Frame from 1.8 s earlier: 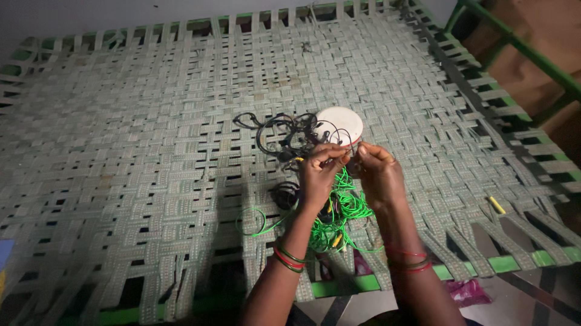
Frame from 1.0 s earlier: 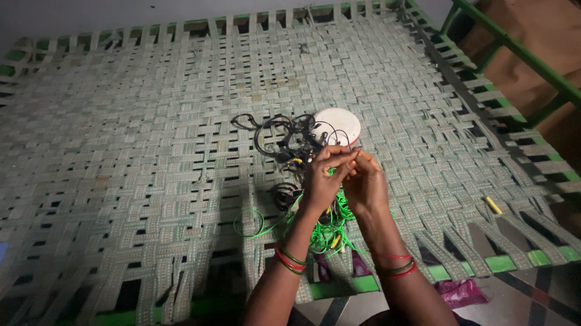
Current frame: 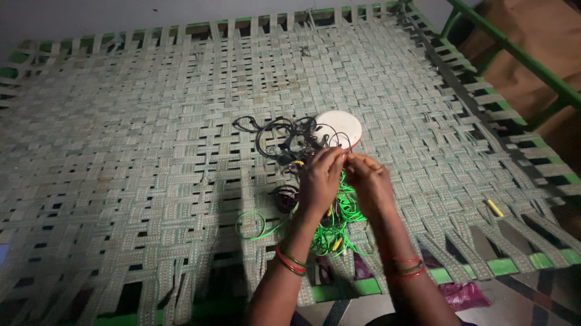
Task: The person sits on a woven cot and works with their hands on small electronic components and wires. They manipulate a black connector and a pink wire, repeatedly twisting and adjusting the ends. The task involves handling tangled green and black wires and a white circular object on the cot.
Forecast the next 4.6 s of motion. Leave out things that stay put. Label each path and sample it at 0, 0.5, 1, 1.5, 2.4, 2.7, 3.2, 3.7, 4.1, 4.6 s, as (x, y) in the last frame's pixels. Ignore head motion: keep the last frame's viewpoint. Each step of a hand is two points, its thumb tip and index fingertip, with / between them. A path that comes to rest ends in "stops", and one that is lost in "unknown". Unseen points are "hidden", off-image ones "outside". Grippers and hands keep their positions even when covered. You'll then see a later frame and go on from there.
right hand: (353, 157)/(346, 158) (354, 167)/(349, 161) (359, 157)/(359, 156) (355, 154)/(351, 153) (350, 168)/(348, 163) (360, 159)/(359, 159) (353, 158)/(350, 160) (357, 159)/(356, 156) (344, 159)/(344, 151) (360, 157)/(357, 156)

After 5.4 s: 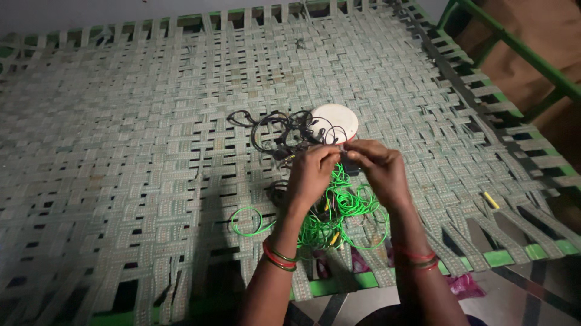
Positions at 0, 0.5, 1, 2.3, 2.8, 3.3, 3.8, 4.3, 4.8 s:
thin black coiled cable: (342, 149) (341, 153) (346, 149) (354, 157) (353, 161) (351, 157) (350, 158) (350, 156) (355, 158)
left hand: (337, 156)/(336, 151) (337, 156)/(336, 152) (340, 152)/(340, 145) (348, 157)/(350, 159) (348, 160)/(349, 158) (344, 154)/(347, 152) (343, 157)/(346, 156) (344, 153)/(345, 152) (348, 157)/(347, 156)
right hand: (351, 156)/(348, 146) (349, 160)/(346, 153) (354, 150)/(352, 148) (365, 162)/(360, 164) (359, 165)/(358, 160) (361, 161)/(357, 161) (355, 164)/(352, 158) (359, 160)/(355, 159) (361, 159)/(359, 155)

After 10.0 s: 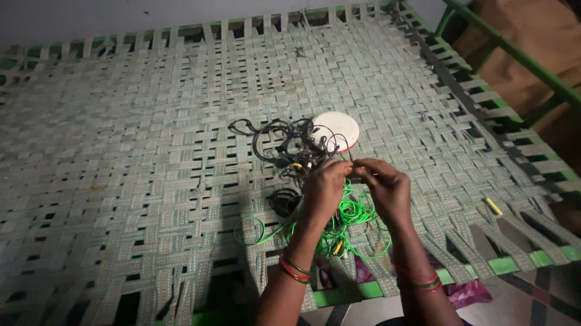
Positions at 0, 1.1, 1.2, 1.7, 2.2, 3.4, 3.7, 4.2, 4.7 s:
thin black coiled cable: (353, 167) (354, 167) (353, 166) (361, 159) (353, 167) (355, 167) (362, 164) (355, 160) (360, 164)
left hand: (342, 170)/(349, 163) (349, 168)/(348, 163) (349, 168)/(347, 163) (354, 164)/(356, 158) (345, 168)/(351, 161) stops
right hand: (360, 171)/(358, 164) (361, 176)/(360, 167) (360, 175)/(359, 168) (372, 164)/(369, 164) (358, 172)/(357, 164) (358, 172)/(355, 164) (374, 163)/(371, 158) (362, 166)/(358, 162) (369, 166)/(367, 160)

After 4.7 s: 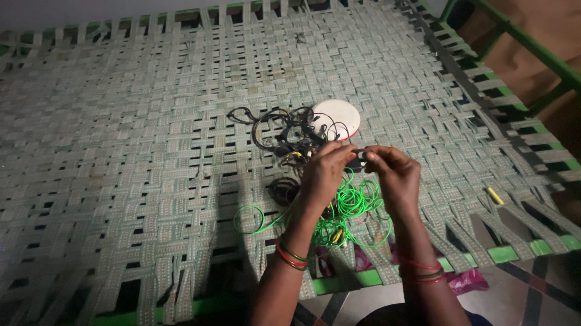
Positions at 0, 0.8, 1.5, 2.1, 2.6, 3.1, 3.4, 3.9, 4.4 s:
right hand: (369, 155)/(368, 149) (359, 159)/(355, 150) (362, 155)/(357, 153) (369, 154)/(365, 151) (357, 161)/(354, 153) (362, 158)/(359, 156) (364, 156)/(358, 154) (355, 160)/(351, 155) (370, 151)/(363, 148)

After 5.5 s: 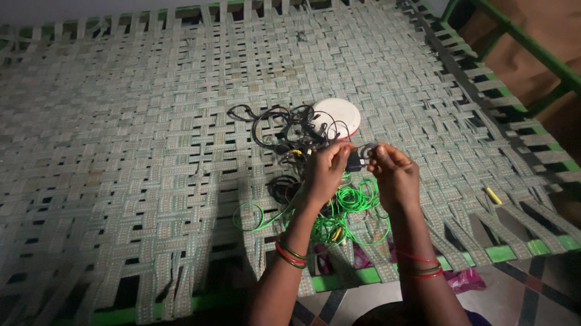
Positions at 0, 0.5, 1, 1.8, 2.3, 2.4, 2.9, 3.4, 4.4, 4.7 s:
left hand: (348, 149)/(353, 149) (351, 148)/(353, 145) (356, 153)/(357, 146) (352, 153)/(351, 151) (357, 155)/(353, 146) (353, 152)/(352, 146) (352, 157)/(350, 155) (362, 155)/(359, 148) (358, 154)/(355, 147) (354, 151)/(354, 145)
right hand: (382, 148)/(375, 145) (369, 151)/(362, 147) (371, 152)/(369, 145) (362, 158)/(357, 152) (372, 154)/(366, 149) (369, 154)/(362, 151) (363, 160)/(360, 149) (372, 153)/(370, 145) (374, 151)/(370, 143) (370, 151)/(364, 143)

